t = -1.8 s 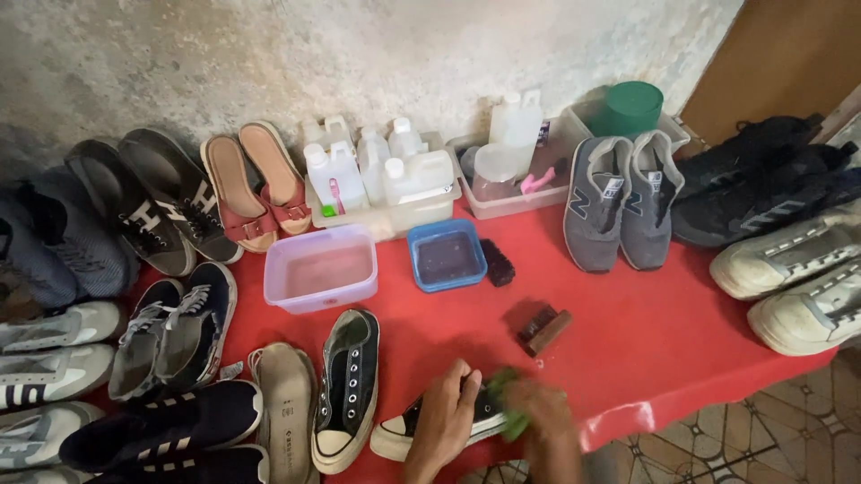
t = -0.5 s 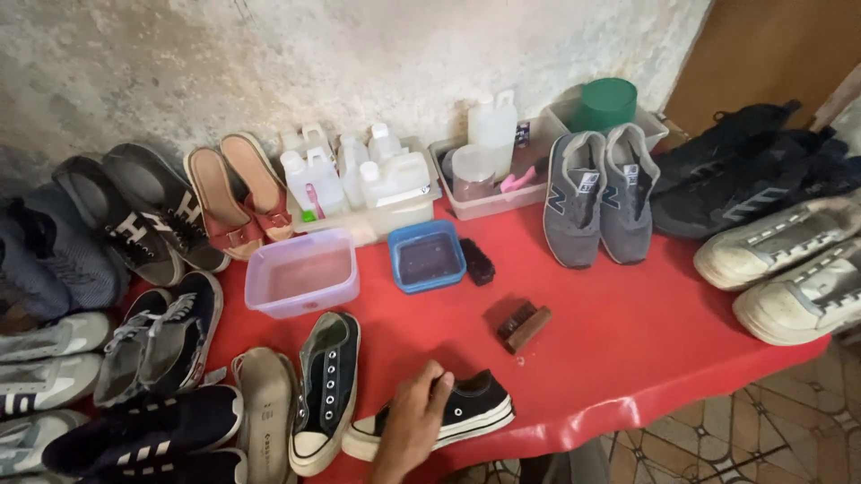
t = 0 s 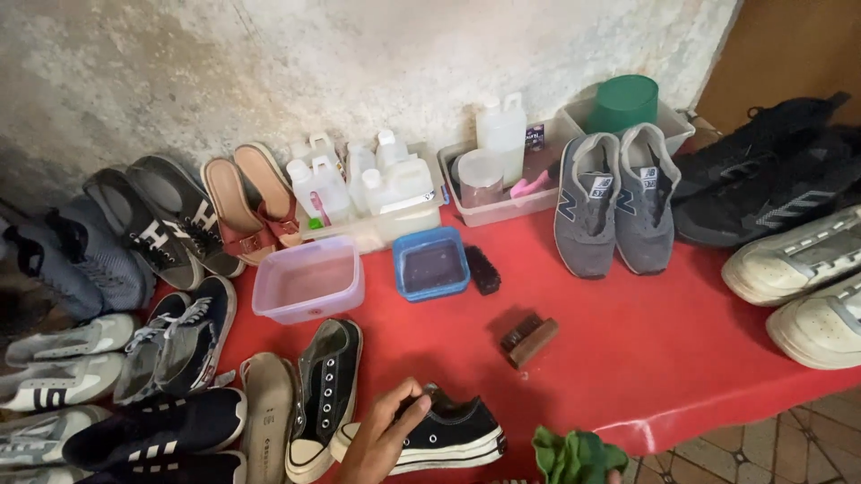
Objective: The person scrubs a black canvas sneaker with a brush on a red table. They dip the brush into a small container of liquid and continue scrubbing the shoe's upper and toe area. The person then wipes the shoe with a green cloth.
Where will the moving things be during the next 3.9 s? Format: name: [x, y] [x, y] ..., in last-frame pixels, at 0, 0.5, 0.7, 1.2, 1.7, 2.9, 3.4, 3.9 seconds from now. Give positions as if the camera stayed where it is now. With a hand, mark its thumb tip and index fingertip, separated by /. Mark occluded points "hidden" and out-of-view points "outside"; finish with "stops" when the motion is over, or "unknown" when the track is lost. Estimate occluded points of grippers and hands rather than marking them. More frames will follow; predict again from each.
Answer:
black canvas sneaker: [428, 436] [422, 444] [415, 443] [418, 438] [411, 430] outside outside [407, 481]
green cloth: hidden [553, 450] [504, 433] [478, 440] [513, 423] [631, 384] stops
left hand: [427, 397]/[412, 416] [432, 413]/[427, 424] [430, 407]/[428, 411] [436, 395]/[432, 404] [409, 398]/[410, 412] outside unknown

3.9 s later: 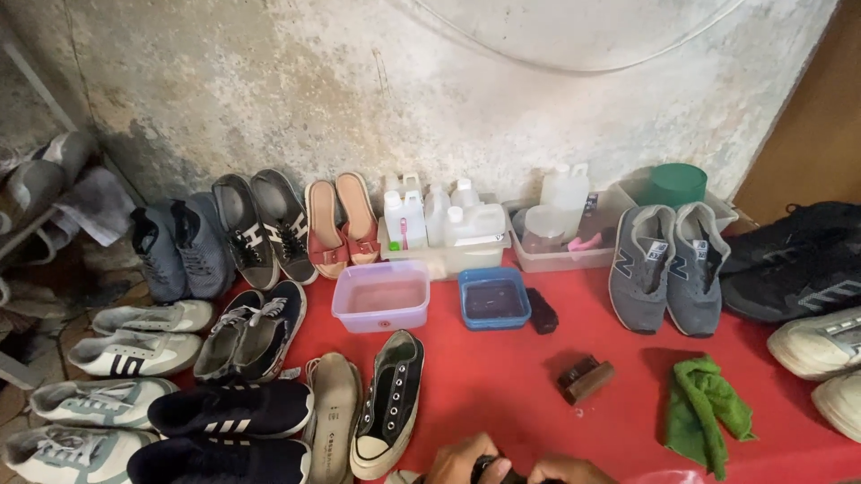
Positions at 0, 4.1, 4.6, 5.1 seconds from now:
black canvas sneaker: [491, 475] hidden hidden [504, 424]
brown wooden shoe brush: [585, 379] [500, 280] [536, 293] [528, 396]
right hand: outside [482, 289]/[491, 245] [516, 299]/[538, 278] [520, 400]/[513, 375]

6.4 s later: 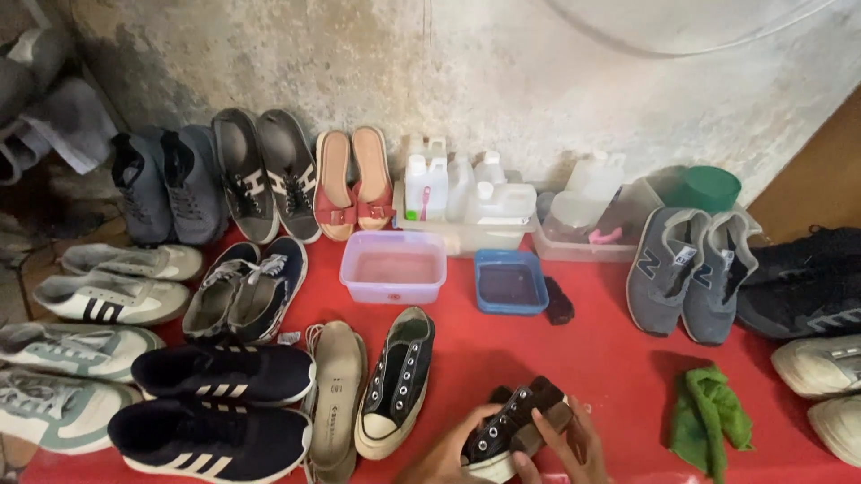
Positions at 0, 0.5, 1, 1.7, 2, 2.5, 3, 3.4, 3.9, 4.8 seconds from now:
brown wooden shoe brush: [541, 428] [529, 451] [524, 456] [550, 407] [542, 431] [539, 433] [547, 437] [522, 461] [509, 462] [546, 431]
left hand: [502, 483]/[511, 410] [551, 453]/[538, 463] [525, 469]/[541, 419] outside/[513, 400] [525, 480]/[542, 415] outside/[517, 405] outside/[515, 412] outside/[552, 420] [525, 474]/[537, 403] outside/[516, 402]
right hand: [516, 448]/[537, 417] outside/[516, 453] [519, 465]/[531, 421] [529, 442]/[550, 398] [532, 456]/[574, 415] [520, 453]/[543, 415] [514, 462]/[545, 422] outside/[516, 451] outside/[499, 444] [516, 451]/[538, 416]

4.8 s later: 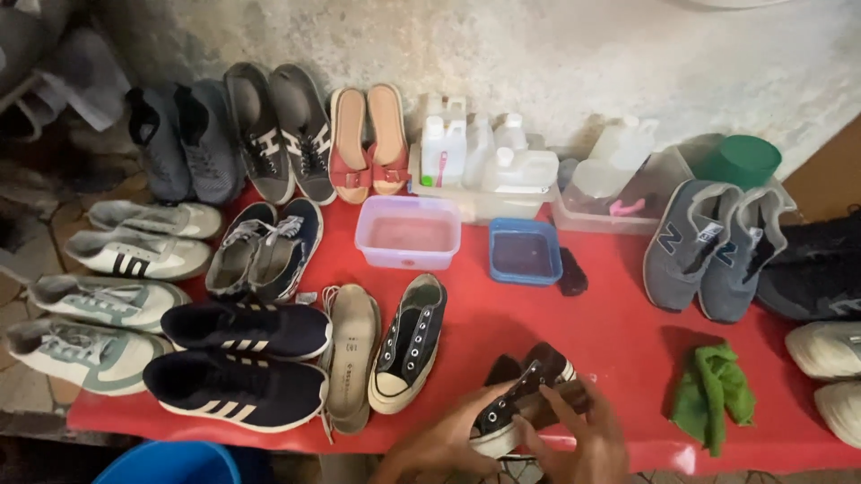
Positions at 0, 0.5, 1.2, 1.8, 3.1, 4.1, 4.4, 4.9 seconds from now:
black canvas sneaker: [518, 398] [518, 403] [530, 406] [528, 405] [521, 420] [521, 417] [517, 423] [527, 419]
brown wooden shoe brush: [552, 402] [520, 420] [537, 445] [553, 430] [558, 419] [544, 438] [560, 417] [535, 449]
left hand: [498, 467]/[524, 378] [484, 471]/[517, 389] [531, 387]/[534, 389] [527, 379]/[529, 391] [537, 392]/[535, 402] stops
right hand: [521, 418]/[545, 388] [509, 450]/[528, 395] [534, 442]/[557, 411] [575, 413]/[587, 387] [541, 441]/[565, 405] [527, 460]/[545, 415] [524, 460]/[546, 417] [539, 483]/[532, 442]

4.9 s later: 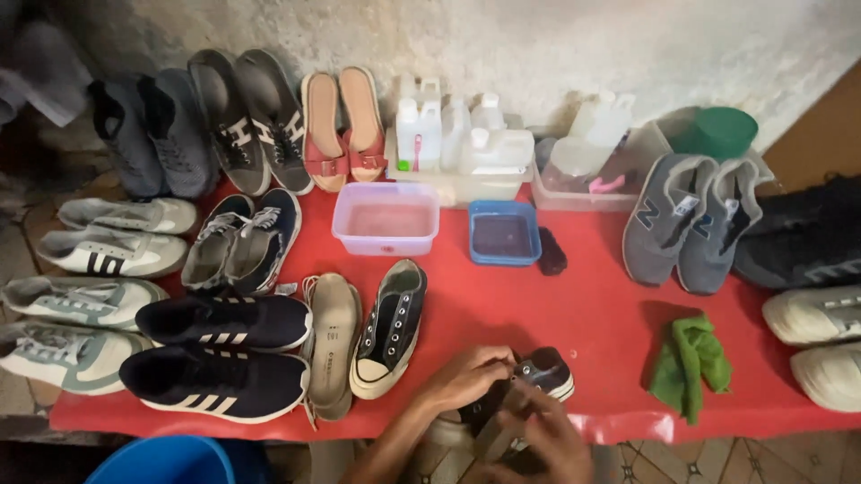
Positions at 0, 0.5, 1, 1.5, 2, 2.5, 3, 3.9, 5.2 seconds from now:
black canvas sneaker: [500, 395] [494, 403] [491, 396] [496, 396] [493, 382] [489, 376] [496, 380] [507, 387] [493, 384]
brown wooden shoe brush: [503, 423] [515, 416] [538, 379] [549, 385] [522, 409] [510, 418] [504, 430] [503, 442] [491, 424]
left hand: [508, 372]/[508, 381] [506, 371]/[511, 379] [507, 370]/[513, 379] [504, 368]/[507, 376] [497, 360]/[500, 366] [492, 355]/[493, 358] [498, 363]/[498, 367] [516, 386]/[525, 368] [502, 365]/[498, 369]
right hand: [506, 456]/[501, 417] [506, 444]/[527, 397] [518, 415]/[542, 375] [536, 396]/[534, 396] [494, 437]/[524, 397] [505, 426]/[518, 410] [507, 428]/[523, 410] [502, 455]/[502, 439] [485, 446]/[501, 406]

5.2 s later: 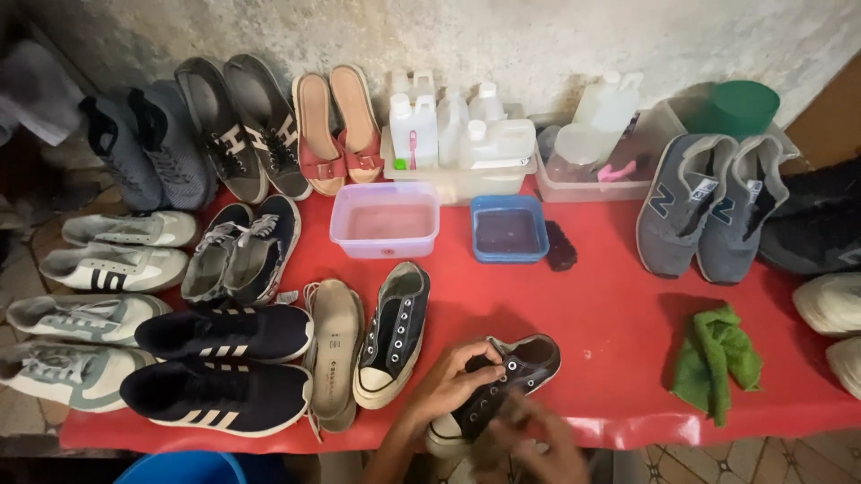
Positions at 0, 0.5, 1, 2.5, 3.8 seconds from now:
brown wooden shoe brush: [495, 433] [488, 438] [513, 420] [518, 412] [557, 314]
right hand: [490, 456]/[504, 413] [533, 390]/[518, 408] [525, 401]/[545, 381] [509, 435]/[515, 390] [540, 347]/[569, 302]

